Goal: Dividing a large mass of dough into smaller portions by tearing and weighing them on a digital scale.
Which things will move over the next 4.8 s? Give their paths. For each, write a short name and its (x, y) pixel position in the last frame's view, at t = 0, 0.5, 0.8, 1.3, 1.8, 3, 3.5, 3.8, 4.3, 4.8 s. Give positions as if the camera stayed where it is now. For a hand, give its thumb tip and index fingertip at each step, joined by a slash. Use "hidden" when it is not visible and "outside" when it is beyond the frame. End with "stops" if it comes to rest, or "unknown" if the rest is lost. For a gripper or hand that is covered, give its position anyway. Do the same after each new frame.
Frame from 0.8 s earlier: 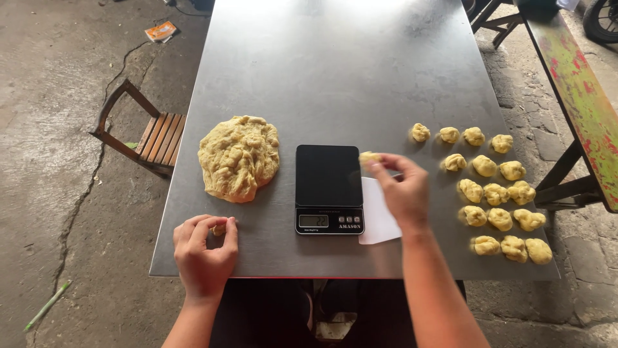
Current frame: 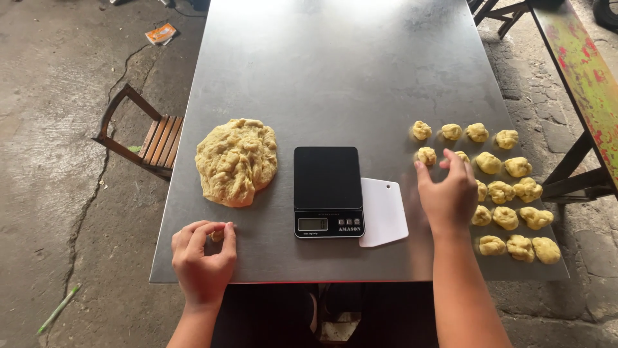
white plastic dough scraper: (383, 212) (383, 212) (383, 210) (389, 211) (398, 214) (286, 199) (221, 204) (219, 205) (207, 221) (334, 212)
small dough piece: (217, 235) (218, 231) (218, 227) (223, 220) (237, 218) (227, 227) (225, 222) (224, 224) (224, 238) (227, 243)
left hand: (227, 223)/(223, 229) (225, 230)/(212, 216) (228, 226)/(212, 214) (230, 224)/(217, 213) (261, 208)/(237, 198) (221, 227)/(220, 226) (223, 226)/(220, 227) (228, 226)/(216, 224) (230, 241)/(219, 235) (237, 251)/(205, 228)
right hand: (421, 165)/(447, 152) (384, 232)/(424, 210) (371, 236)/(409, 211) (384, 237)/(413, 214) (392, 240)/(414, 227) (317, 219)/(310, 188) (270, 211)/(221, 199) (258, 218)/(216, 198) (260, 251)/(217, 225) (352, 239)/(366, 212)

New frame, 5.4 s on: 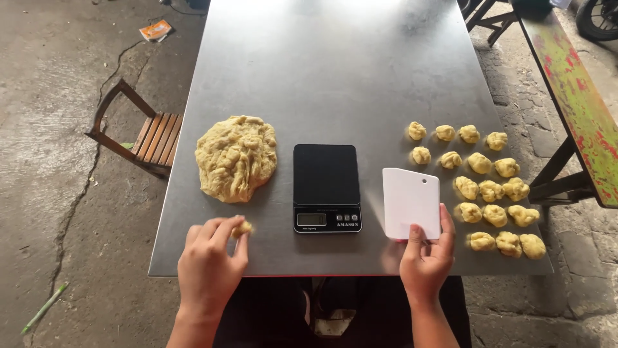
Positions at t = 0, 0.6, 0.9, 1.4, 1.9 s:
small dough piece: (242, 228) (325, 173) stops
left hand: (242, 235)/(240, 220) (328, 186)/(330, 165) (266, 203)/(262, 184) (219, 207)/(211, 203) (230, 207)/(212, 195)

